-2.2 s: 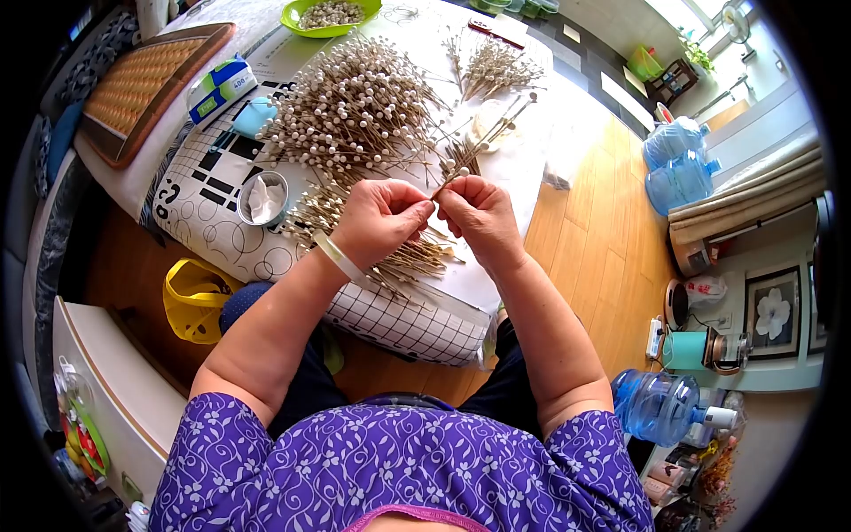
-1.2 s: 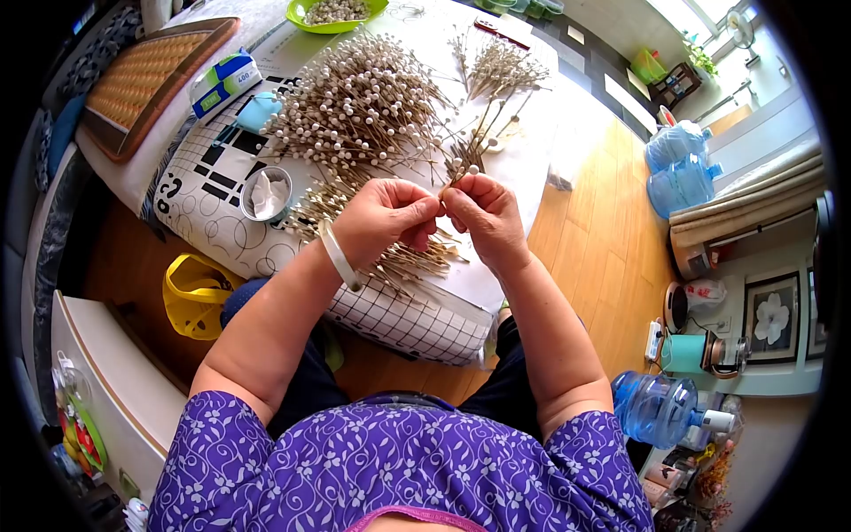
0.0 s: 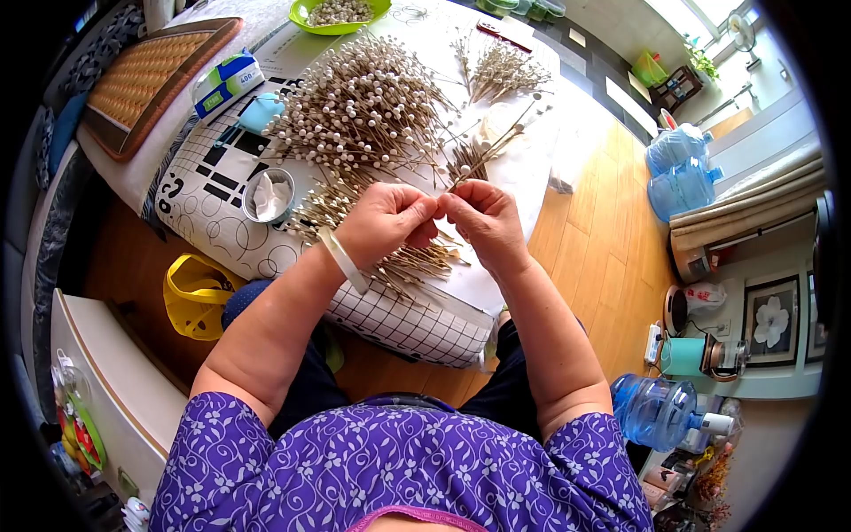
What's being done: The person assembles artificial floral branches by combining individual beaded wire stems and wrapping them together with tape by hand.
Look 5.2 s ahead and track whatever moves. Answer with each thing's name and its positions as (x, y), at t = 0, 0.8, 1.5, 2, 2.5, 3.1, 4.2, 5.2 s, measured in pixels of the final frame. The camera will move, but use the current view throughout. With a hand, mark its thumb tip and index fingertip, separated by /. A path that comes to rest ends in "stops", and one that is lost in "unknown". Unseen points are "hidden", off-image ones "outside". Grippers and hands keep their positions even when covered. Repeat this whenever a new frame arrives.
beaded wire branch: (489, 146) (490, 156) (461, 132) (442, 125) (422, 131) (429, 127) (430, 124) (443, 122)
left hand: (438, 207)/(439, 218) (443, 217)/(443, 224) (446, 213)/(450, 213) (432, 197)/(437, 195) (431, 194)/(433, 193) (431, 197)/(439, 191) (431, 191)/(429, 194) (432, 200)/(439, 196)
right hand: (444, 198)/(444, 206) (450, 205)/(445, 210) (453, 206)/(450, 211) (431, 215)/(431, 214) stops

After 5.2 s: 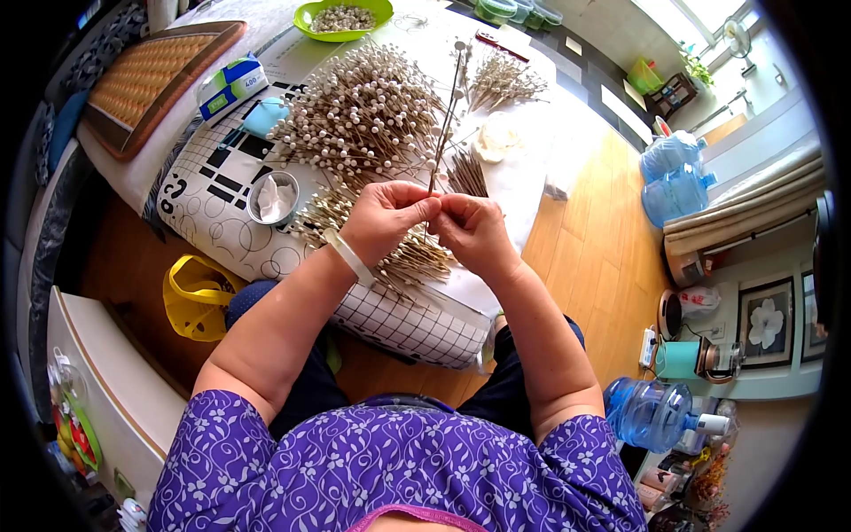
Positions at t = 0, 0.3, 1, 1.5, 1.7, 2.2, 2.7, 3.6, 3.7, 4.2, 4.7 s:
beaded wire branch: (445, 130) (438, 129) (477, 142) (446, 116) (459, 143) (515, 183) (548, 297) (564, 334) stops
tan floral tape strip: hidden (435, 219) (447, 242) (454, 237) (459, 254) (459, 280) hidden hidden hidden hidden hidden
left hand: (434, 204)/(440, 200) (431, 197)/(435, 200) (440, 220)/(445, 220) (413, 195)/(418, 193) (426, 221)/(432, 221) (451, 263)/(457, 262) (475, 337)/(479, 336) (482, 369)/(483, 367) stops
right hand: (431, 214)/(428, 215) (444, 215)/(442, 220) (445, 195)/(449, 203) (500, 168)/(491, 170) (472, 163)/(467, 168) (421, 157)/(406, 139) (500, 144)/(494, 159) (446, 223)/(450, 225) (448, 224)/(450, 224) (437, 227)/(438, 223) (425, 231)/(429, 228)

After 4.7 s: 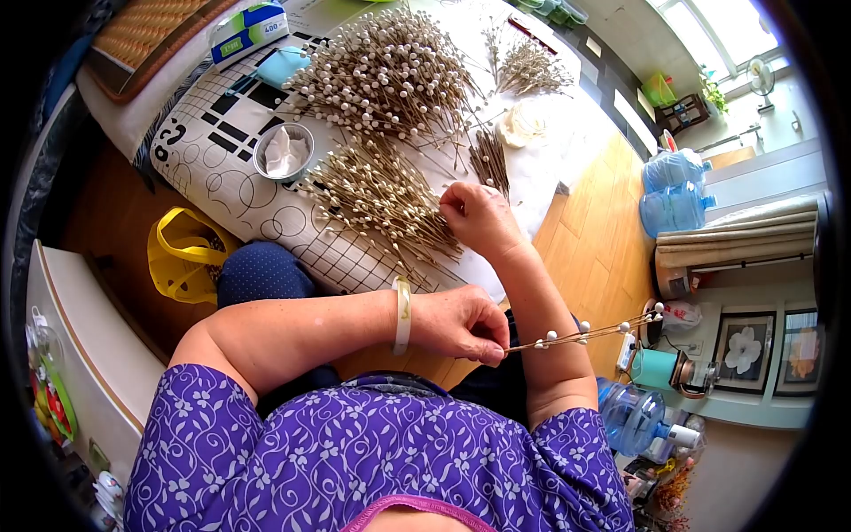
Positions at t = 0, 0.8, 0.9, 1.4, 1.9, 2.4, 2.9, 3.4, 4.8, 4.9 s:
beaded wire branch: (580, 335) (580, 334) (579, 339) (575, 340) (574, 341) (572, 342) (572, 342) (574, 343) (577, 250) (577, 255)
small beaded wire sprig: hidden (494, 196) (504, 210) (507, 206) (505, 204) (504, 206) (501, 207) (503, 204) (509, 130) (513, 135)
left hand: (500, 360)/(498, 358) (498, 359)/(497, 358) (496, 361)/(496, 358) (498, 360)/(496, 358) (497, 361)/(495, 360) (496, 361)/(494, 360) (496, 363)/(495, 359) (497, 361)/(495, 360) (485, 245)/(493, 241) (484, 244)/(491, 240)
right hand: (447, 208)/(450, 204) (495, 194)/(500, 199) (531, 184)/(536, 188) (514, 207)/(515, 213) (516, 200)/(515, 206) (512, 215)/(512, 221) (506, 227)/(514, 228) (506, 226)/(515, 226) (503, 214)/(500, 211) (504, 216)/(498, 214)

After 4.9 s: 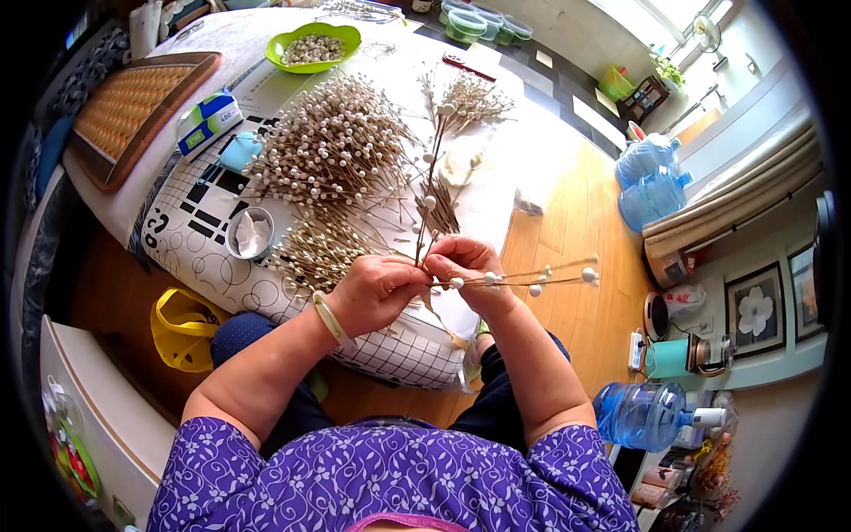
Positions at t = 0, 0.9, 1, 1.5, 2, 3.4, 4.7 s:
beaded wire branch: (512, 279) (511, 283) (513, 284) (504, 278) (447, 193) (447, 182) (419, 162)
small beaded wire sprig: (431, 182) (445, 193) (444, 196) (487, 192) (466, 200) (451, 190) hidden
tan floral tape strip: (436, 314) (436, 322) (436, 323) (436, 321) (437, 294) (433, 291) (425, 282)
left hand: (420, 289)/(424, 284) (421, 289)/(421, 289) (421, 294)/(423, 291) (416, 285)/(419, 282) (411, 252)/(417, 255) (406, 252)/(410, 250) (381, 232)/(387, 227)
right hand: (434, 260)/(429, 258) (427, 260)/(425, 259) (428, 260)/(425, 258) (457, 232)/(458, 236) (427, 243)/(429, 249) (427, 227)/(423, 230) (469, 199)/(471, 202)

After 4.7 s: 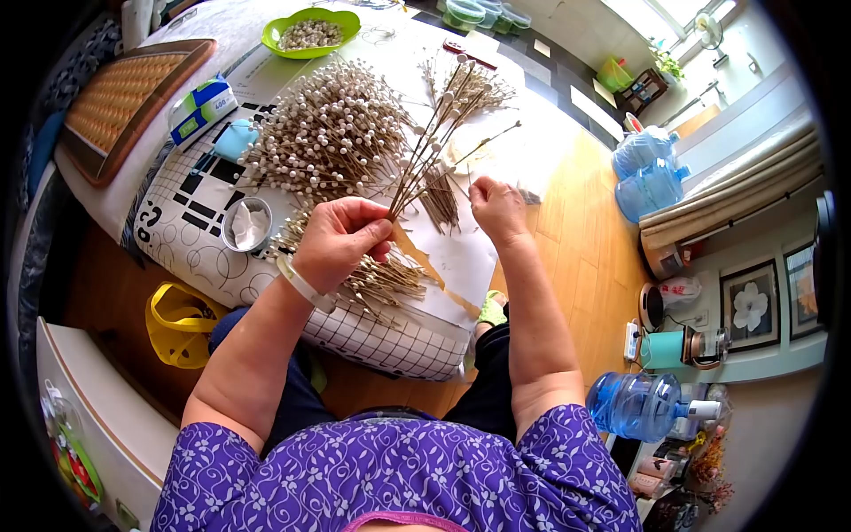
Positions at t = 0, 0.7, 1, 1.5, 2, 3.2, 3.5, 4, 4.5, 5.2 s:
beaded wire branch: (428, 150) (414, 138) (413, 141) (407, 141) (412, 147) (412, 145) (417, 142) (419, 157) (447, 169) (459, 169)
tan floral tape strip: (433, 275) (419, 261) (417, 260) (419, 262) (422, 268) (426, 262) (430, 262) (429, 270) stops
thin bud-tipped wire stem: hidden hidden (463, 118) (479, 214) (436, 220) (459, 209) (515, 164) (457, 173) (454, 187) hidden
left hand: (387, 224)/(393, 218) (381, 215)/(385, 210) (382, 215)/(386, 210) (382, 210)/(385, 207) (386, 213)/(392, 208) (387, 211)/(391, 204) (389, 210)/(393, 204) (390, 222)/(398, 217) (403, 232)/(411, 229) (403, 237)/(409, 234)
right hand: (473, 188)/(475, 191) (476, 134)/(476, 139) (477, 138)/(476, 140) (495, 219)/(491, 217) (453, 227)/(448, 226) (474, 218)/(473, 216) (526, 173)/(524, 175) (475, 180)/(470, 177) (432, 203)/(433, 205) (422, 208)/(422, 206)

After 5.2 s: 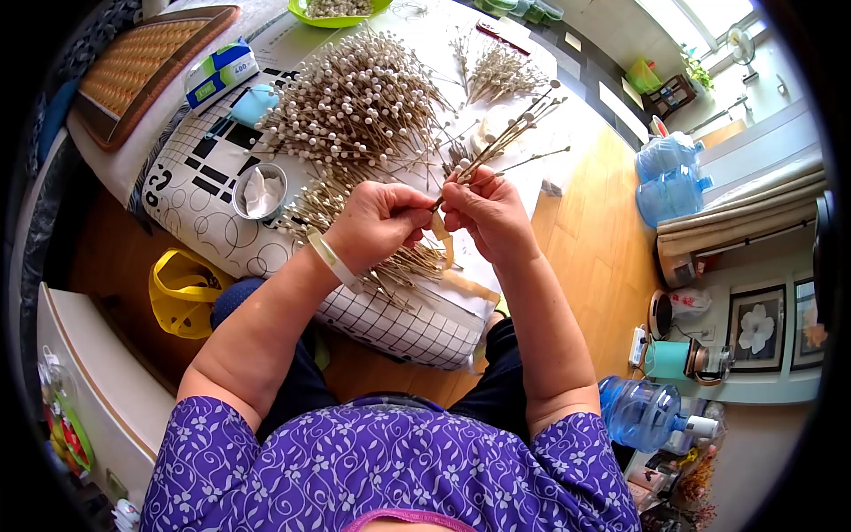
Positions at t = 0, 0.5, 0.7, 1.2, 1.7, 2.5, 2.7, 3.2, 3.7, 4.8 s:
beaded wire branch: (495, 149) (498, 158) (500, 155) (499, 158) (481, 145) (478, 140) (490, 140) stops
left hand: (428, 216)/(435, 213) (424, 202)/(432, 201) (430, 206)/(432, 208) (420, 204)/(423, 197) (414, 196)/(416, 199) (415, 188)/(412, 189) (416, 194)/(415, 191) (427, 198)/(426, 195) (435, 201)/(435, 197) (429, 206)/(433, 219)
right hand: (452, 186)/(451, 184) (461, 177)/(458, 177) (461, 176)/(456, 175) (455, 175)/(451, 176) (427, 201)/(423, 193) (436, 186)/(430, 188) (437, 185)/(432, 189) (436, 187)/(434, 194) (444, 189)/(444, 198) (438, 195)/(440, 204)

